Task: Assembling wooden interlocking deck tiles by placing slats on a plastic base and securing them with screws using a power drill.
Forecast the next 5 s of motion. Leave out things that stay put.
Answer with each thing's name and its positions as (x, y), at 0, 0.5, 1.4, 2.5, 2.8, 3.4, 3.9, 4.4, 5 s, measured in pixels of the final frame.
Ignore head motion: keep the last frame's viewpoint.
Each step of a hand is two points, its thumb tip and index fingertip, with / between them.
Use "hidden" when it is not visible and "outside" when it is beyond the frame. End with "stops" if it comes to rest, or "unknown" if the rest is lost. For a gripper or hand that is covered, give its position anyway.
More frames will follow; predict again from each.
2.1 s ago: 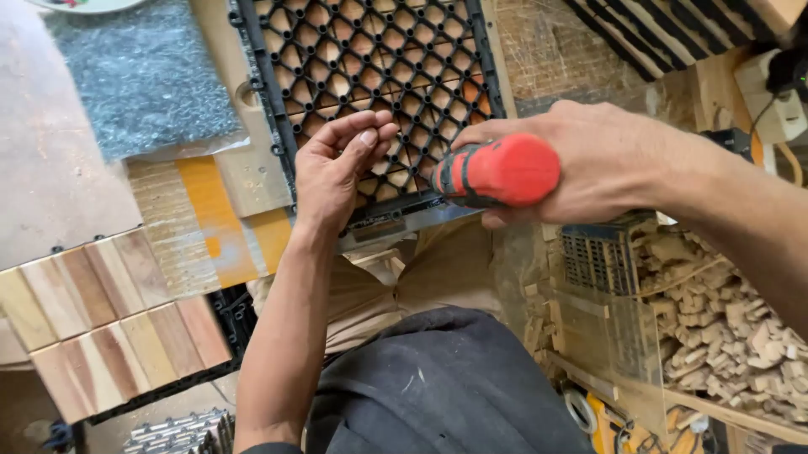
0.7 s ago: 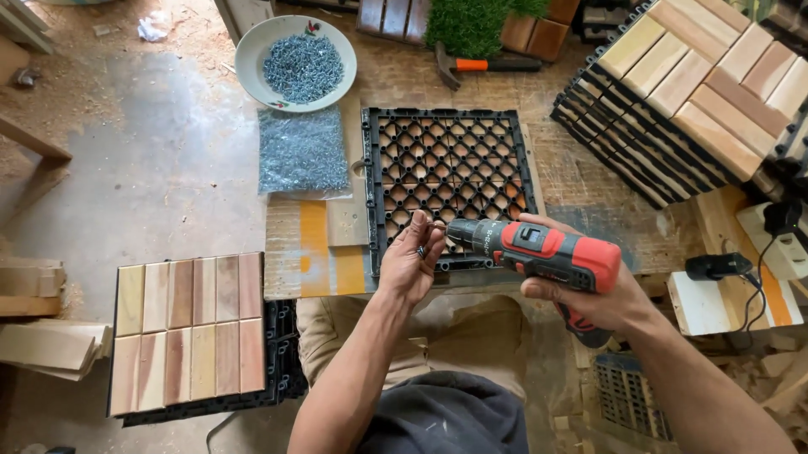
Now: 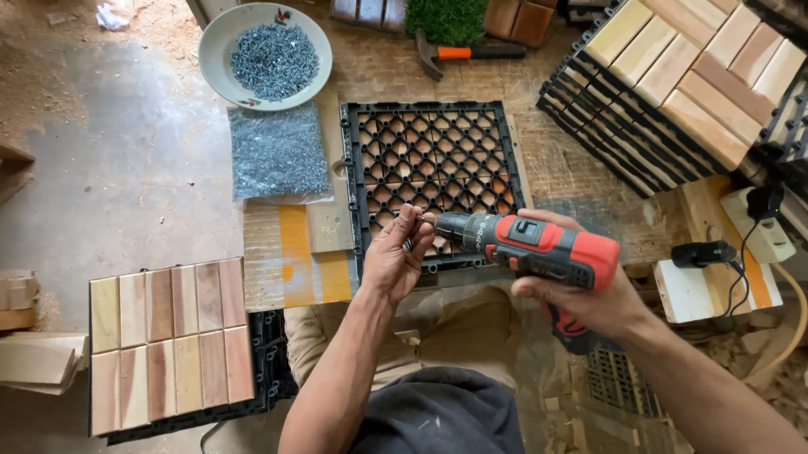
red and black cordless drill: (543, 248) (565, 243) (512, 238) (517, 252) (539, 252) (506, 289) (475, 241) (429, 238) (427, 249)
handful of small silver screws: (409, 243) (398, 270) hidden hidden (379, 254) (381, 264) hidden hidden hidden
left hand: (407, 210)/(419, 211) (406, 241)/(419, 242) (375, 224)/(378, 202) (392, 223)/(390, 214) (384, 223)/(393, 221) (386, 235)/(399, 236) (356, 234)/(350, 238) (370, 252)/(359, 246) (328, 238)/(335, 208)
right hand: (518, 292)/(524, 217) (550, 283)/(542, 254) (516, 271)/(488, 215) (523, 285)/(486, 224) (525, 291)/(506, 220) (509, 296)/(469, 251) (482, 280)/(442, 229) (445, 272)/(406, 230) (452, 270)/(396, 231)

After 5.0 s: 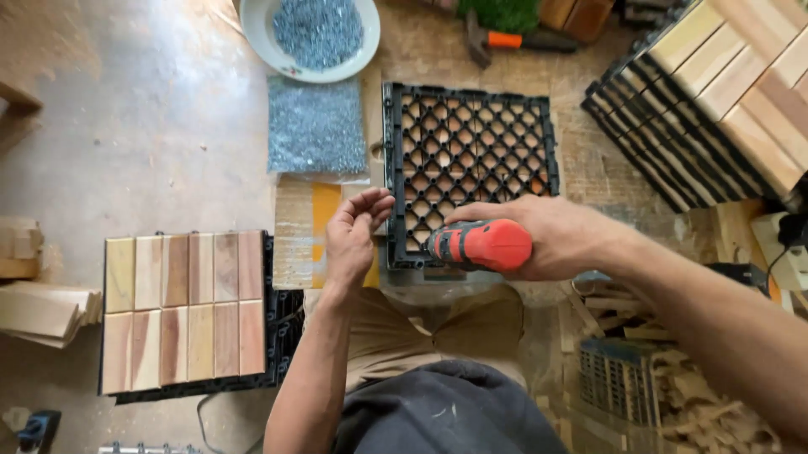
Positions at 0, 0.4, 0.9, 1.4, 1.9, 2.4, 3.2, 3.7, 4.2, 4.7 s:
red and black cordless drill: (484, 245) (539, 236) (534, 238) (534, 245) (521, 265) (517, 189) (493, 165) (482, 168) (462, 172) (447, 193)
handful of small silver screws: hidden hidden (390, 231) (410, 218) (410, 216) hidden hidden hidden hidden hidden
left hand: (367, 221)/(378, 191) (386, 218)/(389, 182) (388, 202)/(397, 190) (402, 200)/(412, 192) (401, 197)/(414, 190) (365, 206)/(380, 196) (412, 215)/(410, 199) (416, 209)/(415, 206) (375, 214)/(384, 184) (371, 203)/(376, 180)
right hand: (510, 269)/(451, 222) (528, 280)/(499, 220) (520, 274)/(511, 205) (514, 284)/(509, 218) (504, 295)/(494, 227) (503, 226)/(504, 221) (490, 210)/(494, 212) (471, 211)/(475, 199) (472, 215)/(436, 169) (475, 223)/(419, 180)

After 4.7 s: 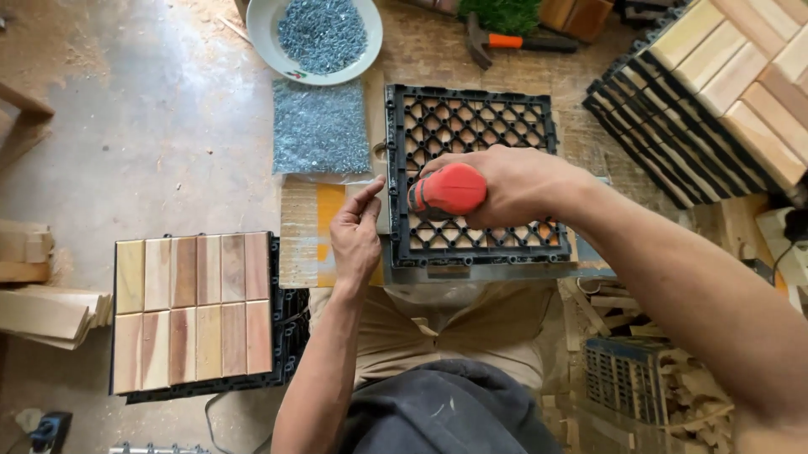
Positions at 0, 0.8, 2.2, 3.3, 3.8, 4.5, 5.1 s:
red and black cordless drill: (449, 190) (456, 189) (498, 147) (446, 144) (555, 117) (534, 151) (537, 158)
small silver screw: hidden hidden hidden hidden hidden (328, 37) (412, 113)
left hand: (375, 202)/(381, 178) (379, 186)/(376, 175) (426, 200)/(394, 162) (365, 136)/(370, 121) (344, 65)/(322, 64) (330, 41)/(329, 40) (403, 108)/(408, 107)
right hand: (477, 219)/(422, 178) (483, 213)/(431, 165) (505, 180)/(469, 135) (483, 156)/(424, 136) (549, 156)/(527, 78) (505, 189)/(513, 142) (505, 187)/(521, 124)

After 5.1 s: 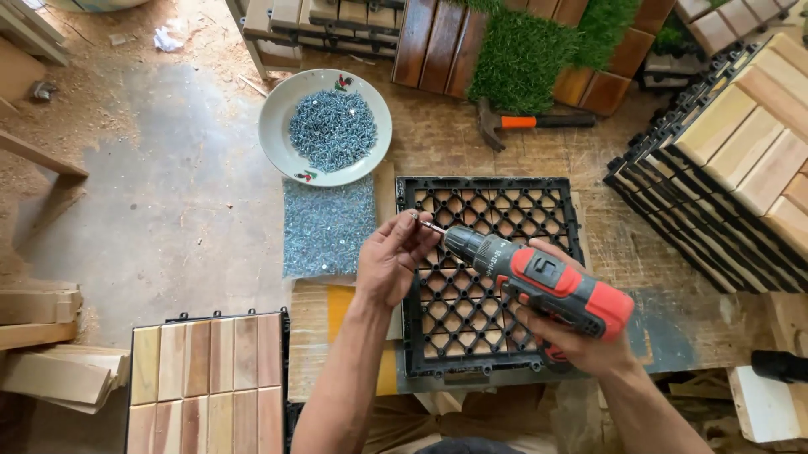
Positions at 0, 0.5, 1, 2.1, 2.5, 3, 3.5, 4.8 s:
red and black cordless drill: (555, 285) (574, 305) (532, 262) (458, 240) (473, 233) (619, 255) (633, 303) (599, 294)
small silver screw: (420, 222) (438, 249) (421, 256) hidden hidden hidden hidden hidden
handful of small silver screws: hidden hidden hidden hidden hidden hidden (333, 144) (441, 281)
left hand: (410, 219)/(416, 215) (428, 246)/(438, 246) (440, 282)/(392, 227) (437, 278)/(392, 227) (347, 164)/(330, 139) (344, 137)/(342, 138) (343, 131)/(330, 118) (441, 244)/(463, 256)
right hand: (522, 315)/(536, 246) (546, 334)/(549, 266) (519, 300)/(499, 247) (467, 257)/(433, 223) (486, 283)/(471, 240) (589, 296)/(602, 293) (596, 336)/(608, 334) (582, 333)/(566, 254)

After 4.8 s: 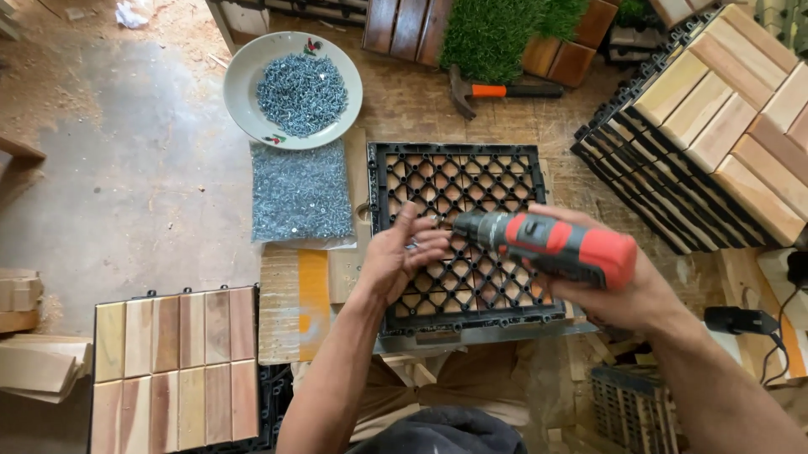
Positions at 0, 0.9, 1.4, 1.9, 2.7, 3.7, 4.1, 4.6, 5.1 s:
red and black cordless drill: (562, 247) (484, 163) (470, 180) (574, 245) (575, 301) (528, 171) (514, 158) (508, 159) (511, 183)
handful of small silver screws: (413, 246) (407, 230) (416, 223) (424, 216) (442, 252) (402, 234) (409, 229) (418, 224) (427, 218)
left hand: (412, 208)/(435, 223) (407, 221)/(404, 217) (409, 220)/(404, 213) (414, 213)/(417, 208) (445, 218)/(454, 221) (398, 210)/(409, 208) (416, 225)/(415, 198) (410, 216)/(415, 199) (415, 223)/(418, 200)
right hand: (546, 286)/(531, 210) (479, 205)/(472, 192) (481, 221)/(459, 180) (540, 286)/(532, 238) (556, 319)/(559, 250) (531, 217)/(520, 196) (504, 198)/(498, 190) (522, 201)/(489, 183) (520, 235)/(504, 195)

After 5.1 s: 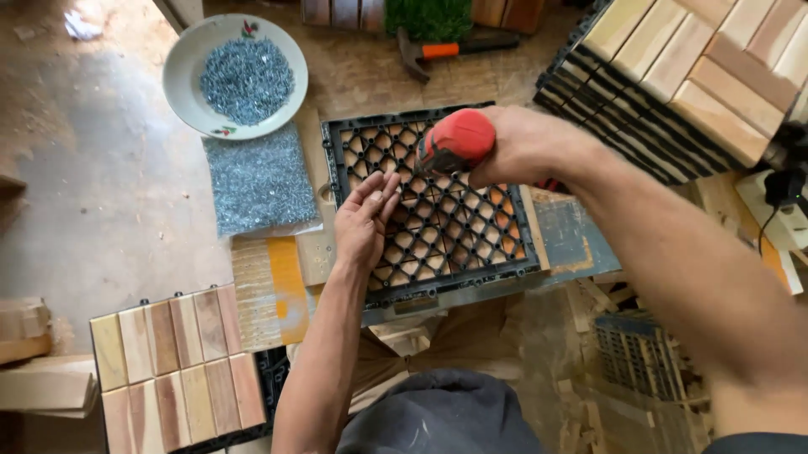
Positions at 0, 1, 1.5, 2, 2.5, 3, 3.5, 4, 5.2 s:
red and black cordless drill: (456, 143) (580, 236) (579, 212) (546, 152) (518, 129) (503, 142) (540, 167) (564, 218) (517, 98)
handful of small silver screws: (393, 192) (449, 185) hidden hidden hidden (425, 199) (417, 183) (429, 171) hidden
left hand: (381, 198)/(381, 175) (444, 172)/(453, 165) (432, 170)/(452, 174) (401, 185)/(404, 175) (392, 199)/(408, 183) (413, 188)/(415, 185) (410, 179)/(408, 174) (415, 161)/(427, 170) (442, 173)/(402, 131)
right hand: (470, 194)/(453, 156) (540, 270)/(555, 205) (546, 251)/(551, 187) (531, 196)/(539, 185) (505, 174)/(517, 169) (520, 178)/(482, 142) (536, 212)/(530, 171) (527, 261)/(531, 227) (507, 143)/(520, 135)

